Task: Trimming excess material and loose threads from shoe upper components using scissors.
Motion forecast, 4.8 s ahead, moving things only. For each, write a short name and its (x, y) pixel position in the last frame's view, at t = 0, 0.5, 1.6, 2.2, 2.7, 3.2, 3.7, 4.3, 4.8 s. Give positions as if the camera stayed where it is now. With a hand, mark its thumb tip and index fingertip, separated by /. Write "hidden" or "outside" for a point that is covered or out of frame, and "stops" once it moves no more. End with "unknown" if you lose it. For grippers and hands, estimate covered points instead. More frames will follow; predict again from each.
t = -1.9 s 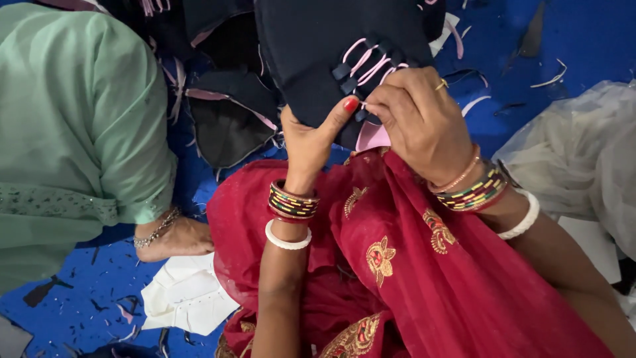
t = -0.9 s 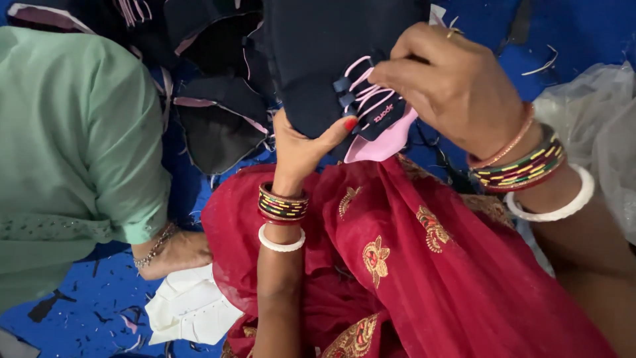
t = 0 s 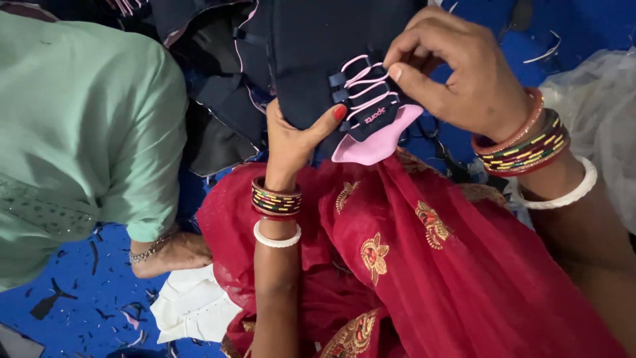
navy shoe upper with pink laces: (343, 65) (350, 68) (352, 71) (353, 76) (350, 72) (341, 63) (341, 62) (355, 71) (355, 79)
left hand: (342, 110)/(333, 91) (348, 115)/(336, 100) (352, 118)/(343, 102) (351, 122)/(342, 107) (348, 117)/(339, 100) (336, 106)/(329, 94) (299, 92)/(311, 108) (314, 86)/(329, 92) (311, 83)/(327, 84)
right hand: (395, 67)/(400, 63) (391, 70)/(394, 62) (388, 75)/(389, 70) (375, 64)/(376, 59) (398, 80)/(401, 68) (386, 96)/(391, 88) (386, 91)/(387, 77) (375, 98)/(374, 55) (376, 85)/(365, 66)

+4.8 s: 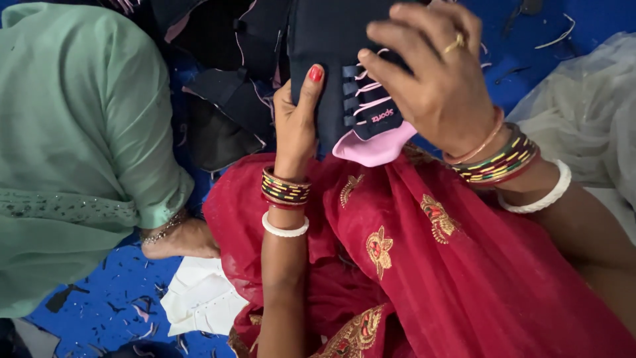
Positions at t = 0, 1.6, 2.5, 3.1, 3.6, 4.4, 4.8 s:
navy shoe upper with pink laces: (360, 68) (367, 61) outside hidden hidden hidden hidden
navy shoe upper with pink laces: hidden outside outside outside outside (351, 78) (368, 81)
left hand: (315, 73)/(331, 74) (296, 71)/(330, 60) (290, 70)/(294, 58) (301, 73)/(303, 61) (271, 68)/(268, 47) (265, 126)/(310, 82) (346, 147)/(355, 109)
right hand: (381, 74)/(369, 54) (423, 26)/(395, 32) outside outside outside (403, 80)/(395, 49) (418, 40)/(396, 28)

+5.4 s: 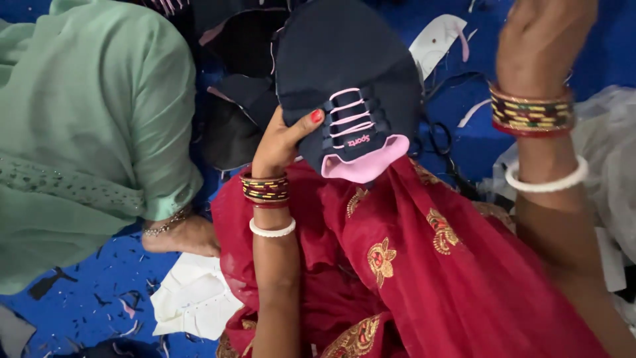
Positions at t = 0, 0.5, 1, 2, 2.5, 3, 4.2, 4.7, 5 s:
navy shoe upper with pink laces: (346, 89) (345, 81) (334, 71) (342, 71) (353, 73) (357, 70) (354, 88) (477, 130) hidden
left hand: (319, 116)/(323, 98) (317, 110)/(323, 95) (325, 123)/(316, 84) (334, 122)/(327, 88) (344, 122)/(340, 98) (355, 120)/(349, 98) (326, 112)/(325, 110) (256, 92)/(275, 89) (276, 99)/(292, 97)
right hand: (528, 3)/outside (410, 113)/(416, 101) (417, 106)/(426, 105) (407, 100)/(410, 96) (371, 123)/(367, 112) (391, 105)/(393, 97) (409, 84)/(429, 37) (421, 74)/(419, 56) unknown

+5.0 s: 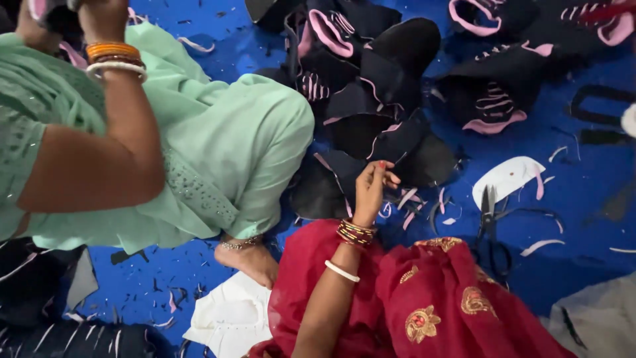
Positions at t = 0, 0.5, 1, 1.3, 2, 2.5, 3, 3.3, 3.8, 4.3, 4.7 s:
navy shoe upper with pink laces: (415, 151) (415, 151) (424, 211) (441, 156) (486, 199) (587, 211) outside (616, 235) (493, 188) (480, 190) (481, 189)
left hand: (381, 164)/(392, 166) (383, 171)/(387, 166) (398, 165)/(399, 163) (415, 165)/(416, 154) (444, 221)/(449, 197) (397, 135)/(404, 133) (502, 230)/(510, 212) (485, 213)/(500, 189) (457, 223)/(458, 196) (460, 230)/(460, 203) (464, 224)/(459, 201)

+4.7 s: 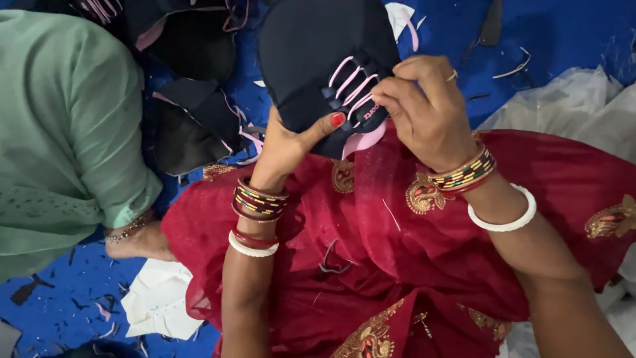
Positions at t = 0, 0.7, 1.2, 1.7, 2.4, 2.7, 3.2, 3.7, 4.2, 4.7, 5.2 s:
navy shoe upper with pink laces: (333, 72) (328, 77) (330, 81) (329, 81) (337, 86) (339, 88) (339, 90) (348, 96) (350, 95) (347, 91) (353, 91)
left hand: (342, 122)/(332, 93) (337, 119)/(326, 98) (339, 123)/(331, 100) (340, 127)/(329, 104) (349, 132)/(335, 106) (344, 124)/(337, 108) (341, 123)/(336, 117) (346, 126)/(339, 122) (341, 118)/(339, 118) (334, 106)/(337, 115) (343, 106)/(340, 103)
right hand: (376, 96)/(383, 86) (384, 100)/(384, 96) (359, 123)/(353, 116) (381, 101)/(385, 92) (369, 111)/(374, 106) (356, 110)/(359, 100) (379, 96)/(381, 93) (367, 98)/(371, 94) (366, 103)/(363, 101) (357, 112)/(356, 107) (357, 119)/(376, 110)

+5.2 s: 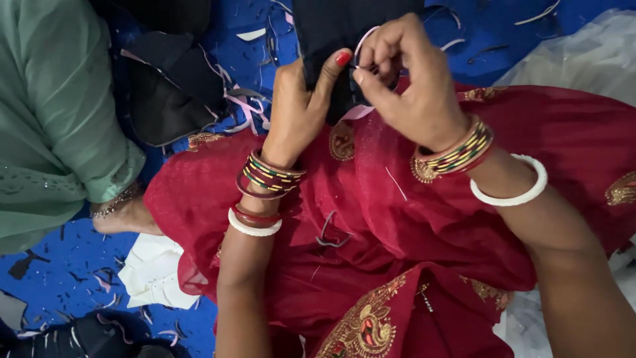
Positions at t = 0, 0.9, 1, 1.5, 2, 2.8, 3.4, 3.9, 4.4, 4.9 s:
navy shoe upper with pink laces: (356, 38) (338, 37) (339, 38) (345, 38) (344, 37) (338, 38) (332, 34) (332, 31) (331, 34) (331, 36)
left hand: (344, 57)/(341, 55) (333, 57)/(333, 61) (334, 57)/(334, 62) (343, 58)/(338, 60) (347, 69)/(342, 66) (336, 56)/(332, 60) (338, 63)/(329, 50) (341, 60)/(332, 53) (336, 59)/(330, 43) (340, 60)/(331, 49)
right hand: (360, 73)/(383, 59) (388, 51)/(390, 46) (394, 55)/(382, 47) (374, 57)/(375, 55) (375, 58)/(370, 55) (360, 86)/(367, 78) (420, 34)/(419, 28) (390, 54)/(387, 40) (396, 68)/(368, 50) (381, 63)/(375, 50)

